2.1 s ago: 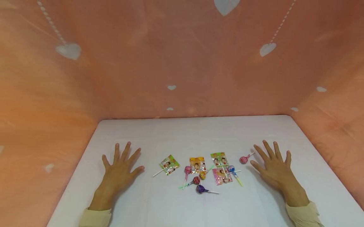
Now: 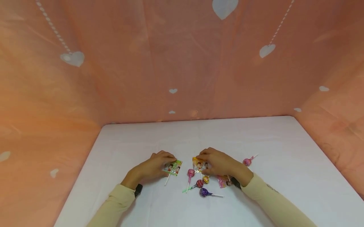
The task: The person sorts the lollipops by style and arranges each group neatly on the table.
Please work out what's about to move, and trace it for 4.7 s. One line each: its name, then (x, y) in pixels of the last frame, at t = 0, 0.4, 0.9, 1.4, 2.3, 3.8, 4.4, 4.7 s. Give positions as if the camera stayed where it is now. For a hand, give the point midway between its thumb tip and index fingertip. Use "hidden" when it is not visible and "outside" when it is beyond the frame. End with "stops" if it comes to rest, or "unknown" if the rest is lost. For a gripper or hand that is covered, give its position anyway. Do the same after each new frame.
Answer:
green flat packet lollipop: (173, 168) (173, 167) (166, 157) (161, 145) stops
orange flat packet lollipop: (200, 165) (199, 165) (200, 165) (200, 164) (200, 164) (196, 153) (187, 148) (181, 147)
left hand: (171, 169) (171, 168) (163, 157) (159, 147) stops
right hand: (197, 166) (197, 166) (197, 166) (196, 166) (197, 166) (192, 155) (184, 150) (178, 147)

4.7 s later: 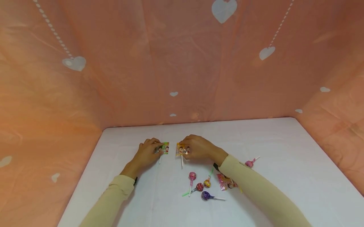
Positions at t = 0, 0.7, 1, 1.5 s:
orange flat packet lollipop: (183, 149) (175, 147) stops
right hand: (179, 150) (172, 148) (172, 149) (176, 144)

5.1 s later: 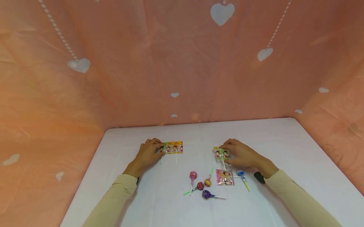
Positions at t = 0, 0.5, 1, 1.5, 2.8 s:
green flat packet lollipop: (221, 153) (218, 152) (212, 152) (209, 149) (200, 144)
right hand: (219, 155) (216, 154) (211, 153) (208, 150) (198, 146)

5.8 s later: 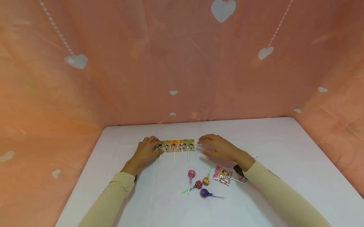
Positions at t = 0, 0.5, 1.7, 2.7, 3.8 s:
pink flat packet lollipop: (222, 175) (222, 175) (223, 172) (224, 163) (219, 155)

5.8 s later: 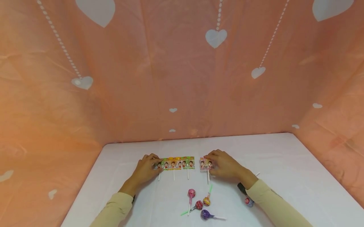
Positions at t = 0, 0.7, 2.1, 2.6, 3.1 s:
pink flat packet lollipop: (207, 164) (203, 162) (201, 161) stops

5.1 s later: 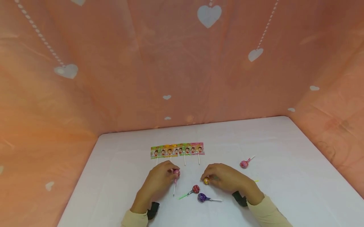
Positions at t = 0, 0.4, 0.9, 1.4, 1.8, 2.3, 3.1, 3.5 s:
pink round lollipop: (176, 173) (155, 171) stops
yellow round lollipop: (206, 181) (207, 181) (207, 179) (207, 176) (207, 174) (208, 174) (208, 164) (198, 164)
left hand: (176, 174) (156, 171) (149, 170) stops
right hand: (203, 182) (203, 182) (203, 181) (204, 177) (204, 176) (205, 177) (204, 166) (195, 165)

